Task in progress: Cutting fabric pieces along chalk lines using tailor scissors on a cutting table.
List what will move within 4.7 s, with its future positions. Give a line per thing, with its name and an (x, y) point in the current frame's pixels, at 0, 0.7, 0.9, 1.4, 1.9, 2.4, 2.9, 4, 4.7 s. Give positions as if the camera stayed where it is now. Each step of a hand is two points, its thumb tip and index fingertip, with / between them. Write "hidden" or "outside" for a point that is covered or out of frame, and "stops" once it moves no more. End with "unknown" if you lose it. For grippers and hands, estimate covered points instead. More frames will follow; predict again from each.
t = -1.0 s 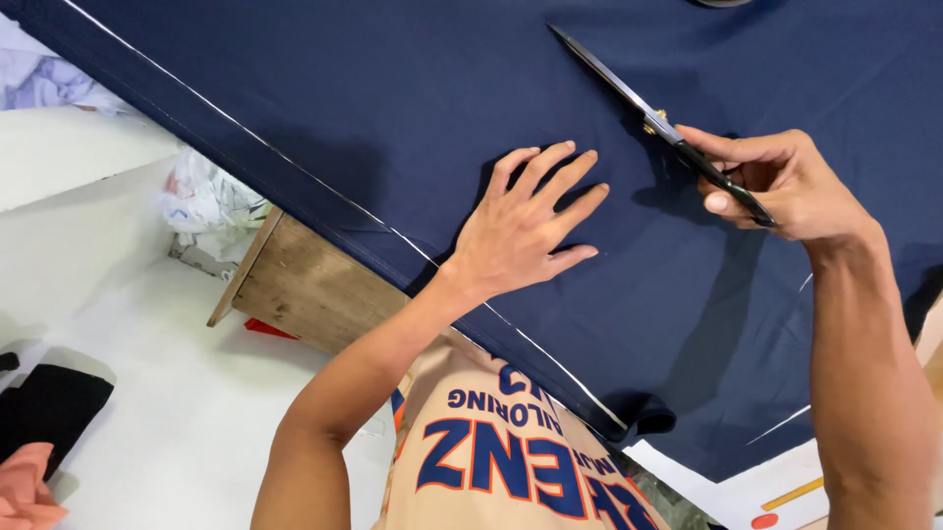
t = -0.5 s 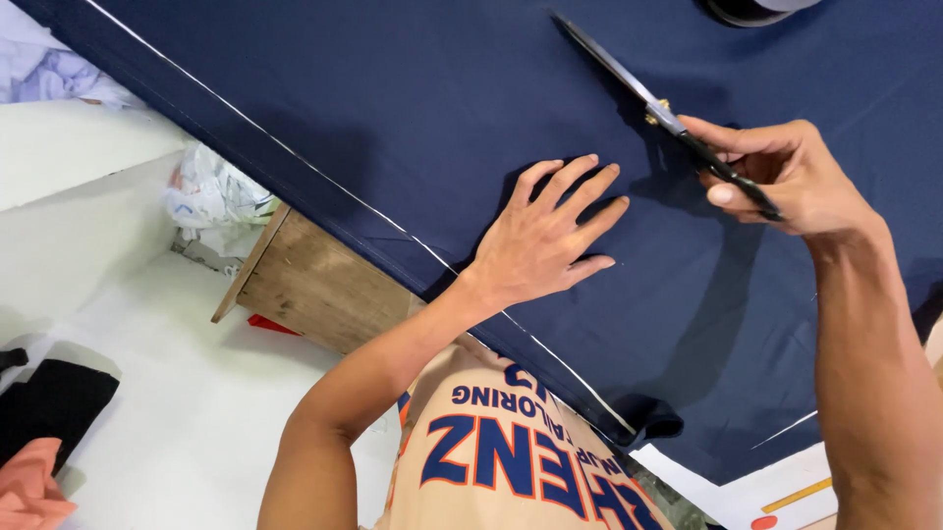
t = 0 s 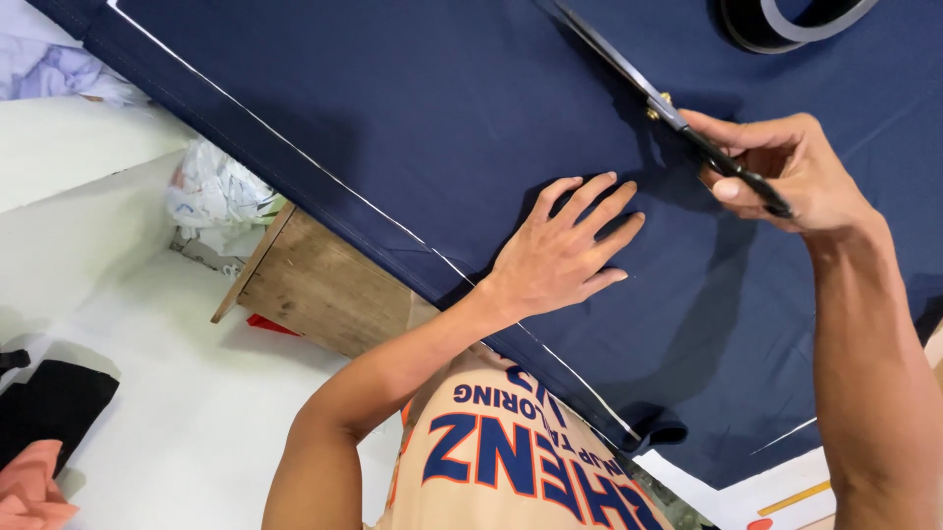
black-handled tailor scissors: (673, 116) (653, 97) (644, 89) (622, 71) (595, 44) (564, 4) outside outside outside
left hand: (623, 270)/(638, 219) (538, 174)/(533, 109) (501, 162)/(494, 86) stops
right hand: (715, 194)/(683, 116) (701, 176)/(665, 101) (695, 166)/(658, 91) (667, 152)/(637, 73) (638, 126)/(613, 48) (605, 94)/(580, 9) (579, 62)/outside (529, 7)/outside outside

